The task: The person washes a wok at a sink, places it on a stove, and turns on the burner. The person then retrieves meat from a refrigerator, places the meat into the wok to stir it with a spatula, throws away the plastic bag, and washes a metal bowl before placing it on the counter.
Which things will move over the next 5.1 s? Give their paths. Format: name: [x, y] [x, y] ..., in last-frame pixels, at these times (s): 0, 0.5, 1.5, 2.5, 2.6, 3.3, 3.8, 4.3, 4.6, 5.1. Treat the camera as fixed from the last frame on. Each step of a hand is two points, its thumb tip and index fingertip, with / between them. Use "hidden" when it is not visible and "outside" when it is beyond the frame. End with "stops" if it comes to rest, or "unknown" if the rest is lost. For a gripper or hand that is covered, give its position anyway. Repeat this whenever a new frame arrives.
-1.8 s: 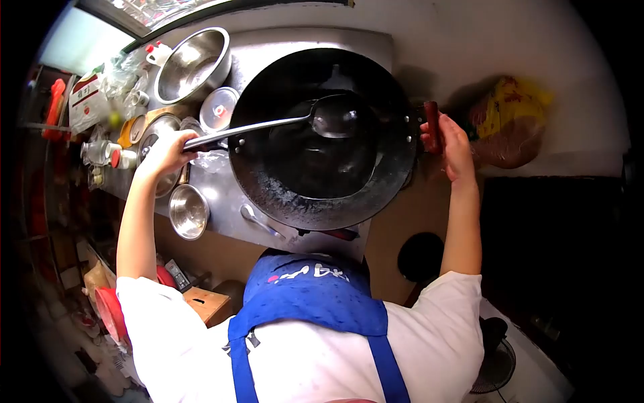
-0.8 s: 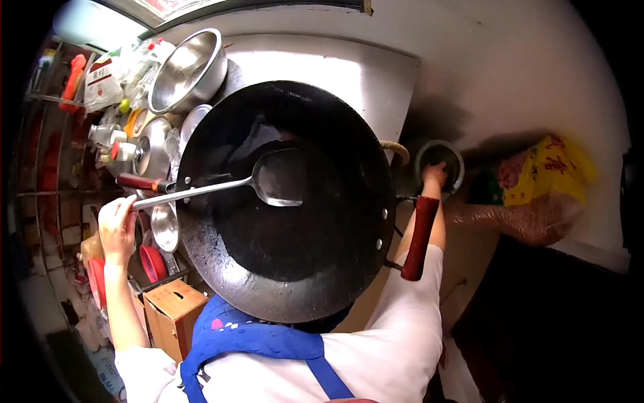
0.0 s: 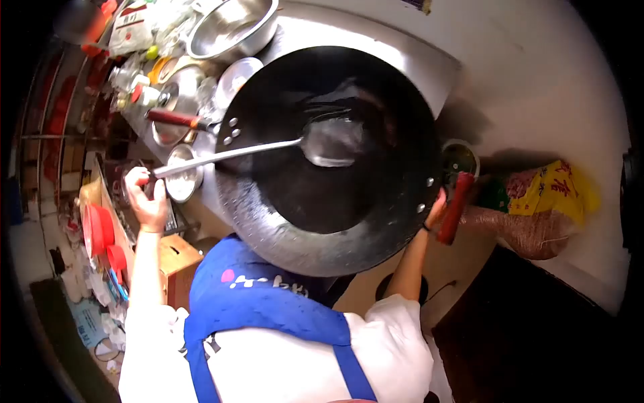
long metal spatula: [260, 149] [240, 163] [240, 163] [240, 163] [240, 163] hidden hidden hidden hidden hidden
black stove knob: [290, 227] [290, 227] [291, 228] [276, 230] [280, 230] [267, 227] [268, 228] [272, 228] [272, 226] [221, 239]
left hand: [161, 182]/[146, 171] [222, 168]/[233, 157] [272, 181]/[281, 163] [264, 182]/[274, 162] [265, 184]/[275, 165] [232, 186]/[243, 167] [197, 212]/[201, 201] [202, 218]/[206, 209] [202, 219]/[207, 210] [197, 238]/[198, 234]
right hand: [430, 188]/[441, 186] [314, 271]/[321, 274] [287, 234]/[294, 237] [282, 229]/[290, 242] [284, 229]/[293, 242] [274, 228]/[284, 241] [276, 231]/[288, 245] [282, 229]/[296, 245] [284, 228]/[297, 243] [210, 242]/[220, 244]

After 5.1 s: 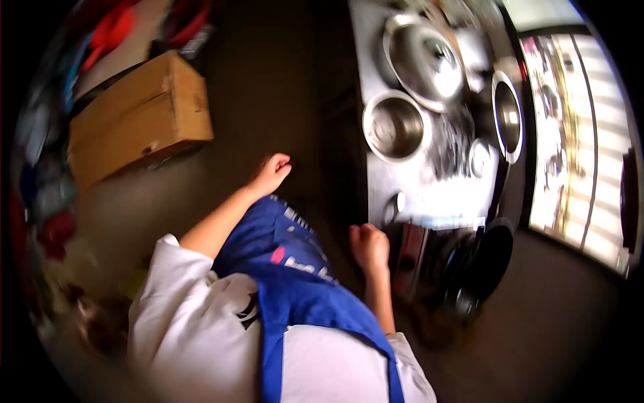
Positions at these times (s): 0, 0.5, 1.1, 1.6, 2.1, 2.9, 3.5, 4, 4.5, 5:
left hand: [289, 167]/[288, 159] [179, 271]/[172, 265] [116, 276]/[117, 274] [137, 284]/[140, 283] [94, 302]/[97, 302] [80, 301]/[83, 302] [68, 303]/[69, 303] [60, 295]/[62, 295] [37, 272]/[38, 272] [34, 252]/[35, 252]
right hand: [355, 227]/[361, 237] [222, 212]/[227, 206] [103, 216]/[104, 207] [58, 245]/[58, 243] [59, 228]/[60, 225] [53, 279]/[54, 277] [55, 255]/[55, 254] [39, 274]/[39, 273] [37, 246]/[38, 245] [22, 226]/[23, 226]

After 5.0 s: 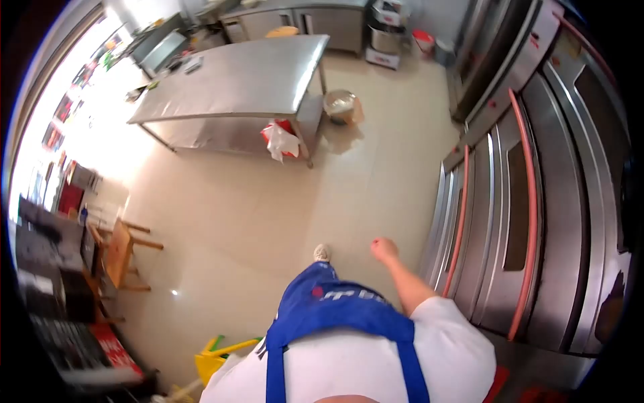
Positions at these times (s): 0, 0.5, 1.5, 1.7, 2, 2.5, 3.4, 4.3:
stainless steel refrigerator door: [330, 28] [330, 28] [330, 28] [330, 28] [330, 28] [334, 33] [307, 27] [300, 22]
clear plastic bag: hidden hidden hidden hidden hidden hidden [295, 11] [334, 25]
raw meat slices: hidden hidden hidden hidden hidden hidden [295, 11] [334, 25]
left hand: [279, 325]/[274, 324] [316, 121]/[315, 121] [361, 28]/[361, 30] [351, 27]/[351, 30] [319, 20]/[318, 23] [296, 21]/[296, 23] [292, 20]/[285, 25] [292, 22]/[286, 27]
right hand: [375, 247]/[375, 249] [414, 265]/[413, 269] [421, 80]/[424, 84] [412, 59]/[415, 63] [338, 10]/[339, 12] [298, 23]/[303, 24] [297, 26]/[296, 30] [330, 24]/[335, 23]

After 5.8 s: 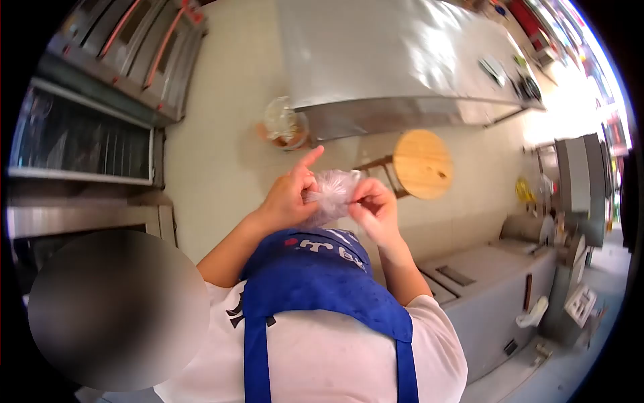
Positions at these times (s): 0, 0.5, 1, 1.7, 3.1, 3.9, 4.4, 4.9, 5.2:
clear plastic bag: [331, 195] [168, 155] [157, 64] outside outside outside [109, 12] [88, 39] [78, 62]
raw meat slices: [331, 198] [168, 160] hidden hidden outside outside [109, 12] [88, 39] [76, 57]
left hand: [319, 201]/[318, 155] [165, 154]/[160, 124] [150, 67]/[150, 52] outside outside outside [108, 11]/[106, 13] [85, 37]/[84, 39] [71, 59]/[72, 60]
right hand: [348, 205]/[354, 193] [162, 135]/[161, 129] [160, 55]/[158, 53] outside outside outside [112, 7]/[112, 8] [89, 38]/[89, 38] [80, 62]/[80, 63]

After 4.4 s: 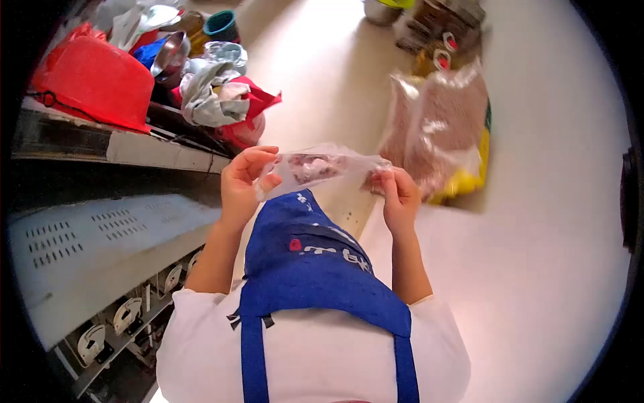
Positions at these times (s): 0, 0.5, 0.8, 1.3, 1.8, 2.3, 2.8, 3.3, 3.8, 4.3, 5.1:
clear plastic bag: [317, 169] outside outside outside outside outside outside outside stops
raw meat slices: [314, 168] outside outside outside outside outside outside outside outside stops
left hand: [285, 176]/[277, 156] outside outside outside outside outside outside outside outside outside unknown
right hand: [387, 174]/[383, 173] [342, 9]/[342, 8] outside outside outside outside outside outside unknown

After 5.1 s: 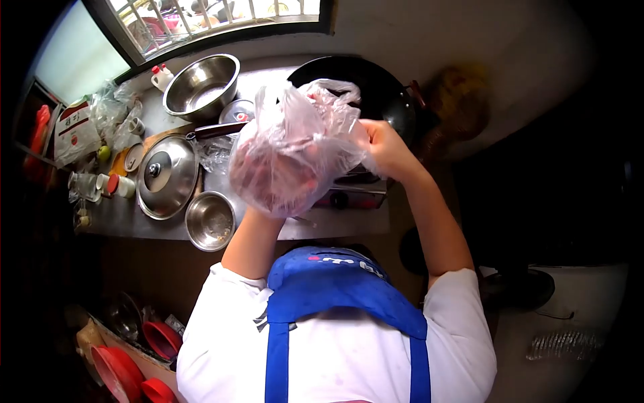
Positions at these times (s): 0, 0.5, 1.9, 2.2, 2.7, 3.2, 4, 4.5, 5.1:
long metal spatula: [299, 135] [299, 135] [299, 135] [299, 135] [299, 135] [299, 135] [299, 135] [299, 135] [378, 80]
clear plastic bag: [292, 149] [301, 128] [336, 124] [352, 129] [351, 94] [327, 93] [375, 96] [129, 130] [148, 153]
raw meat slices: [277, 169] [290, 143] [349, 135] [349, 135] [349, 135] [349, 135] [349, 135] [349, 135] [346, 129]
left hand: [309, 151]/[305, 113] [316, 142]/[306, 101] [340, 119]/[334, 116] [357, 119]/[349, 114] [362, 78]/[348, 77] [316, 53]/[334, 56] [354, 99]/[363, 89] [165, 175]/[154, 169] [174, 196]/[169, 188]
right hand: [344, 145]/[340, 144] [405, 99]/[388, 88] [367, 147]/[363, 150] [392, 145]/[388, 144] [409, 109]/[401, 106] [330, 169]/[329, 156] [451, 65]/[447, 59] [278, 164]/[270, 139] [402, 48]/[413, 52]

